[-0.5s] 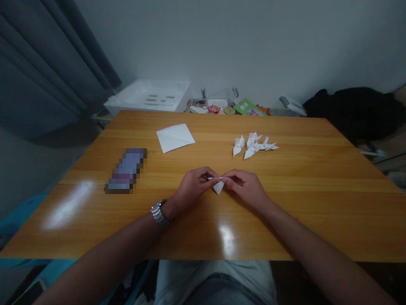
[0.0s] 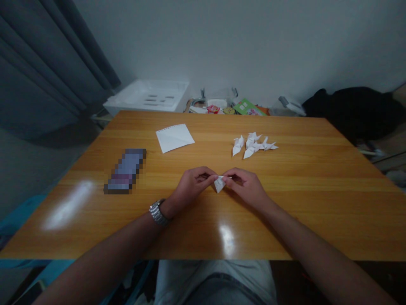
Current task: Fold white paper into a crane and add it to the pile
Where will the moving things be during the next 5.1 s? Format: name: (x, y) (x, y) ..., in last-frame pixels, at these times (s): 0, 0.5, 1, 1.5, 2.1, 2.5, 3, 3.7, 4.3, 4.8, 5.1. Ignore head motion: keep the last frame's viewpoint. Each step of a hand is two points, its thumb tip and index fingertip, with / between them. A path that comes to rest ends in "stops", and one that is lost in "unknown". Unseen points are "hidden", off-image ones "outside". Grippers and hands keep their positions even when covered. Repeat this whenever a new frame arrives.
left hand: (218, 177)/(216, 180) (218, 178)/(218, 181) (215, 174)/(214, 177) (216, 177)/(215, 175) (217, 183)/(218, 176) (214, 183)/(216, 175) (214, 178)/(211, 180) (211, 183)/(213, 177) (213, 186)/(218, 185) (213, 185)/(218, 184) (216, 187)/(219, 185)
right hand: (223, 179)/(222, 180) (222, 179)/(221, 182) (223, 181)/(221, 174) (224, 179)/(222, 174) (226, 174)/(224, 177) (222, 184)/(217, 176) (222, 184)/(217, 176) (225, 180)/(224, 182) (225, 192)/(221, 189) (224, 194)/(223, 196) (224, 189)/(223, 192)

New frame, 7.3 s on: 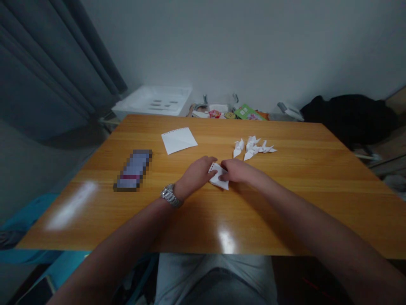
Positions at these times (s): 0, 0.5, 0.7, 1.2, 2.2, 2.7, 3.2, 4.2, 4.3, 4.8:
folded white paper: (219, 176) (220, 181) (220, 182) (219, 183) (222, 178) (223, 179) (224, 181) (223, 184) (223, 185) (222, 187)
left hand: (215, 170)/(217, 162) (218, 175)/(214, 175) (219, 177)/(217, 174) (220, 176)/(220, 176) (219, 177)/(221, 168) (225, 182)/(222, 172) (221, 177)/(221, 173) (221, 175)/(220, 176) stops
right hand: (222, 178)/(223, 173) (224, 181)/(222, 173) (225, 181)/(222, 173) (225, 181)/(222, 175) (229, 178)/(224, 173) (227, 177)/(226, 171) (228, 176)/(228, 177) (230, 174)/(229, 175) (230, 175)/(228, 176) (228, 177)/(226, 178)

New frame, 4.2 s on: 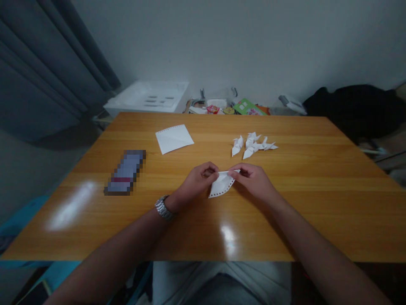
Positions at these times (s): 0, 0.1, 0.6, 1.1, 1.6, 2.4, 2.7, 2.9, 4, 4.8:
left hand: (220, 174)/(218, 175) (221, 174)/(221, 176) (221, 176)/(220, 177) (221, 176)/(219, 177) (220, 176)/(218, 178) (221, 174)/(221, 176) (221, 177)/(223, 168) stops
right hand: (229, 173)/(228, 174) (229, 174)/(227, 175) (227, 176)/(225, 177) (228, 176)/(225, 180) (229, 176)/(228, 183) (226, 177)/(226, 183) (232, 171)/(232, 175) (229, 174)/(229, 175) (224, 180)/(225, 184) (223, 182)/(225, 186)

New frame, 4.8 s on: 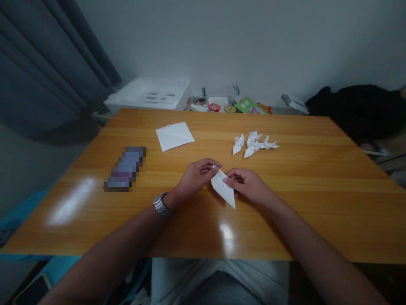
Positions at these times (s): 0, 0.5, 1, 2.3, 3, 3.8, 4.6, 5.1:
folded white paper: (223, 186) (223, 188) (224, 187) (223, 185) (223, 187) (222, 175) (221, 188) (220, 186)
left hand: (220, 170)/(221, 167) (221, 172)/(222, 170) (220, 172)/(220, 178) (220, 173)/(219, 174) (221, 176)/(221, 177) (216, 163)/(217, 168) (223, 180)/(223, 178) (220, 176)/(218, 177)
right hand: (223, 180)/(224, 184) (223, 181)/(224, 184) (224, 181)/(224, 185) (225, 176)/(227, 182) (226, 179)/(226, 184) (229, 174)/(229, 178) (228, 178)/(226, 182) (230, 175)/(229, 178)

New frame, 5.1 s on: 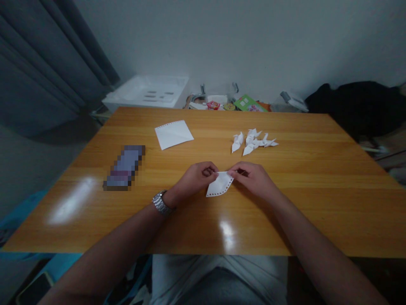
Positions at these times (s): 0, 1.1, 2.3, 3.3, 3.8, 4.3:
folded white paper: (219, 184) (224, 177) stops
left hand: (219, 174)/(218, 175) (216, 173)/(213, 172) (221, 175)/(221, 172) (220, 172)/(220, 168) (222, 174)/(224, 170) (221, 174)/(224, 169)
right hand: (230, 172)/(228, 176) (227, 177)/(226, 172) (226, 175)/(224, 174) (230, 171)/(224, 168) stops

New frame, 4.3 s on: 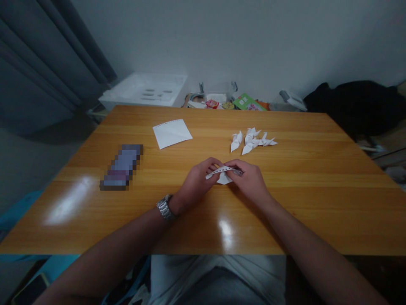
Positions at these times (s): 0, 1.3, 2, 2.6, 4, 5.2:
folded white paper: (224, 175) (223, 169) (221, 173) (220, 172) (219, 173) (220, 188)
left hand: (220, 173)/(223, 168) (216, 168)/(219, 163) (221, 168)/(218, 169) (220, 166)/(216, 170) (223, 172)/(217, 169) (225, 175)/(223, 177)
right hand: (228, 171)/(223, 168) (225, 174)/(223, 164) (225, 171)/(222, 170) (226, 168)/(226, 169) (232, 162)/(225, 161) (226, 169)/(223, 171)

